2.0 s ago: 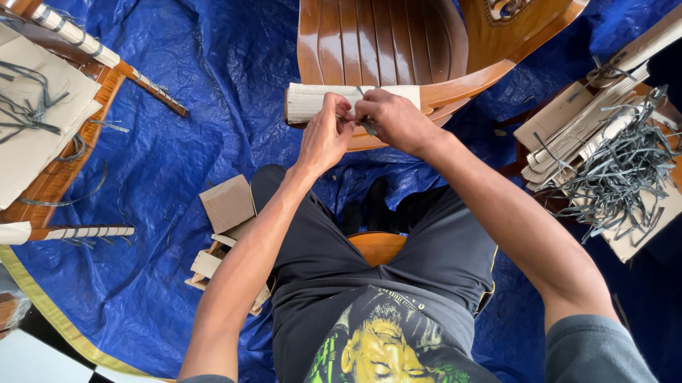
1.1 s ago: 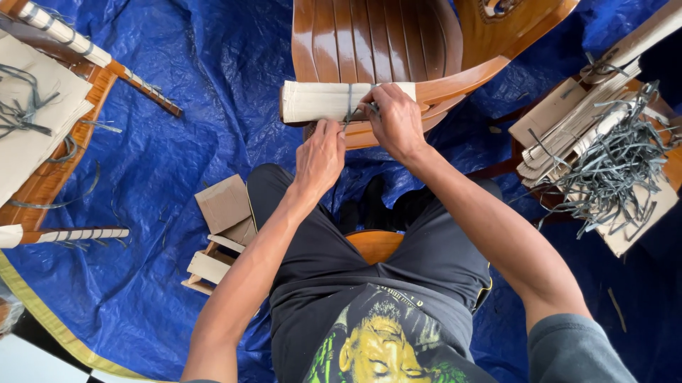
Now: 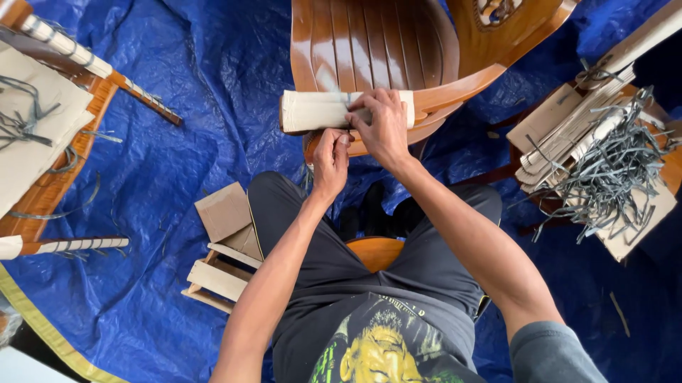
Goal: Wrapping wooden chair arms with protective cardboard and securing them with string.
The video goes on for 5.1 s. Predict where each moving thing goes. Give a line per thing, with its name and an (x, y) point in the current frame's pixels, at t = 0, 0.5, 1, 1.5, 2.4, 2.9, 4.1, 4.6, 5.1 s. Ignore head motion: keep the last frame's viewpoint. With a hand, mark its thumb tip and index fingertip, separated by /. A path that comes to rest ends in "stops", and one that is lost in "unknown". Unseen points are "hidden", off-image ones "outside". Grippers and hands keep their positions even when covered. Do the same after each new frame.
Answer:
left hand: (345, 137)/(349, 143) (343, 135)/(348, 142) (347, 109)/(335, 115) (338, 126)/(344, 107) (345, 124)/(339, 104) (345, 114)/(350, 109) (342, 117)/(335, 111) (334, 110)/(330, 104) (334, 112)/(331, 105)
right hand: (348, 115)/(355, 106) (353, 114)/(356, 111) (349, 123)/(348, 114) (346, 117)/(348, 117) (354, 125)/(352, 117) (357, 125)/(356, 117) (357, 133)/(358, 127) (359, 133)/(359, 128) (361, 137)/(365, 134)

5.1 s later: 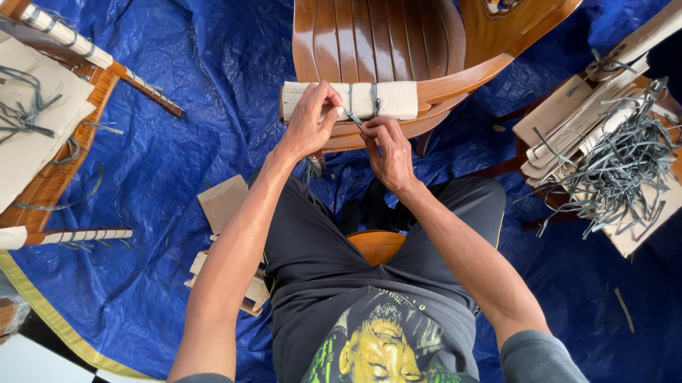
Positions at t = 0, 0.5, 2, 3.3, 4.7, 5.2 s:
gray plastic string: (352, 114) (414, 105) (422, 135) (372, 157) stops
gray plastic string: hidden hidden (668, 124) (389, 99) (394, 123) (398, 130)
left hand: (337, 110)/(334, 103) (349, 109)/(345, 101) (352, 90)/(351, 86) (403, 74)/(404, 72) (394, 150)/(395, 144) (397, 150)/(399, 144)
right hand: (365, 135)/(369, 133) (456, 177)/(459, 176) (637, 126)/(642, 118) (383, 128)/(381, 132) (406, 130)/(403, 118) (403, 135)/(396, 124)

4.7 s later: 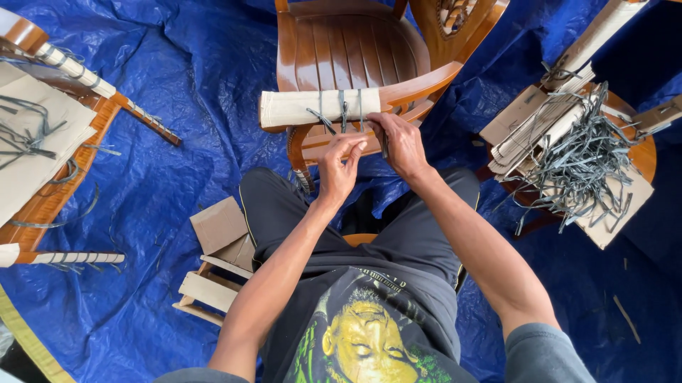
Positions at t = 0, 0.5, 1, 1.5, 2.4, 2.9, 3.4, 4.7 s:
left hand: (363, 143)/(363, 137) (365, 141)/(365, 135) (344, 128)/(342, 111) (365, 133)/(365, 118) (359, 142)/(353, 144) (367, 145)/(360, 150) (368, 152)/(364, 158) (367, 120)/(362, 107)
right hand: (375, 127)/(370, 116) (372, 132)/(365, 123) (368, 123)/(369, 120) (372, 135)/(374, 130) (379, 112)/(386, 111) (379, 104)/(387, 105) (387, 127)/(393, 123) (366, 137)/(370, 137)

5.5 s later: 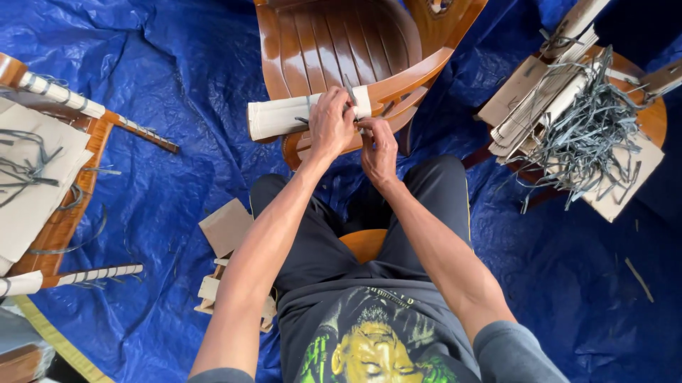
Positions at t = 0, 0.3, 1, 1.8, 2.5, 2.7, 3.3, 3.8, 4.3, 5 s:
gray plastic string: (353, 107) (351, 106) (358, 110) (361, 109) (356, 116) (359, 119) (356, 122) (361, 124) (361, 113) (361, 113)
left hand: (352, 109)/(349, 104) (352, 109)/(347, 105) (352, 115)/(347, 110) (352, 106)/(355, 104) (350, 119)/(348, 113) (351, 119)/(347, 115) (353, 113)/(359, 113) (353, 106)/(350, 103) (354, 103)/(357, 93) (355, 215)/(357, 207)
right hand: (363, 131)/(361, 123) (362, 134)/(357, 126) (362, 113)/(359, 116) (354, 114)/(354, 120) (358, 121)/(362, 114) (358, 120)/(365, 115) (362, 121)/(369, 119) (362, 126)/(368, 126) (384, 166)/(387, 165) (534, 164)/(533, 163)

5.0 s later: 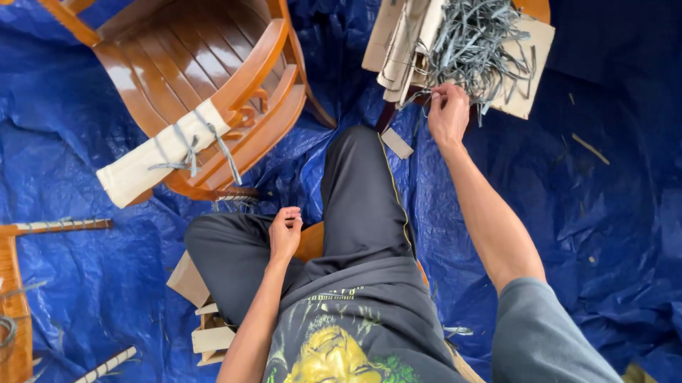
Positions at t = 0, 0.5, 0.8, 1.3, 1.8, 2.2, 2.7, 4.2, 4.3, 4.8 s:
gray plastic string: hidden hidden hidden (530, 50) (584, 26) (376, 111) (288, 164) (196, 214) (196, 214) (187, 176)
left hand: (298, 218)/(297, 209) (299, 220)/(299, 213) (298, 221)/(298, 215) (299, 222)/(299, 216) (301, 221)/(301, 214) (302, 167)/(333, 168) (280, 176)/(289, 180) (165, 190)/(171, 182) (167, 189)/(171, 182) (137, 136)/(138, 133)
right hand: (439, 93)/(437, 91) (515, 94)/(522, 88) (507, 86)/(517, 81) (552, 39)/(545, 38) outside/(637, 2) (379, 161)/(371, 146) (288, 178)/(280, 172) (176, 180)/(175, 189) (175, 179)/(174, 188) (185, 184)/(185, 182)

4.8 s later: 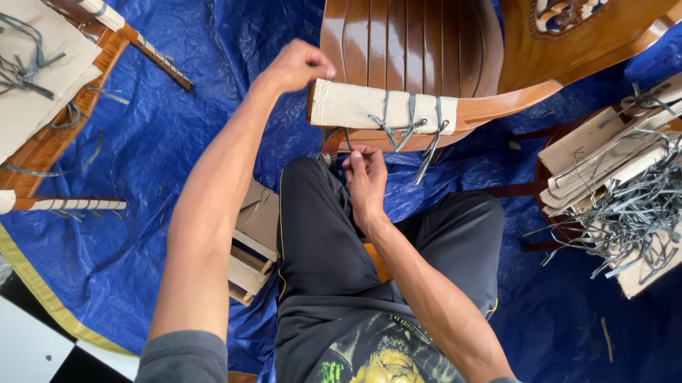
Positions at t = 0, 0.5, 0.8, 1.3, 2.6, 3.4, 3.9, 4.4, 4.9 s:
gray plastic string: (347, 140) (363, 124) (358, 104) (356, 105) (358, 126) (363, 115) (363, 122) (363, 115) (365, 109)
left hand: (331, 72)/(333, 70) (356, 83)/(357, 79) (348, 95)/(350, 89) (354, 106)/(348, 98) (355, 126)/(353, 118) (357, 117)/(361, 129) (356, 127)/(352, 124) (356, 125)/(351, 127) (355, 117)/(360, 129)
right hand: (356, 151)/(354, 149) (369, 122)/(360, 113) (364, 102)/(365, 97) (361, 101)/(359, 97) (365, 132)/(372, 123) (373, 135)/(371, 127) (374, 131)/(368, 125) (370, 133)/(371, 125) (368, 134)/(367, 126)

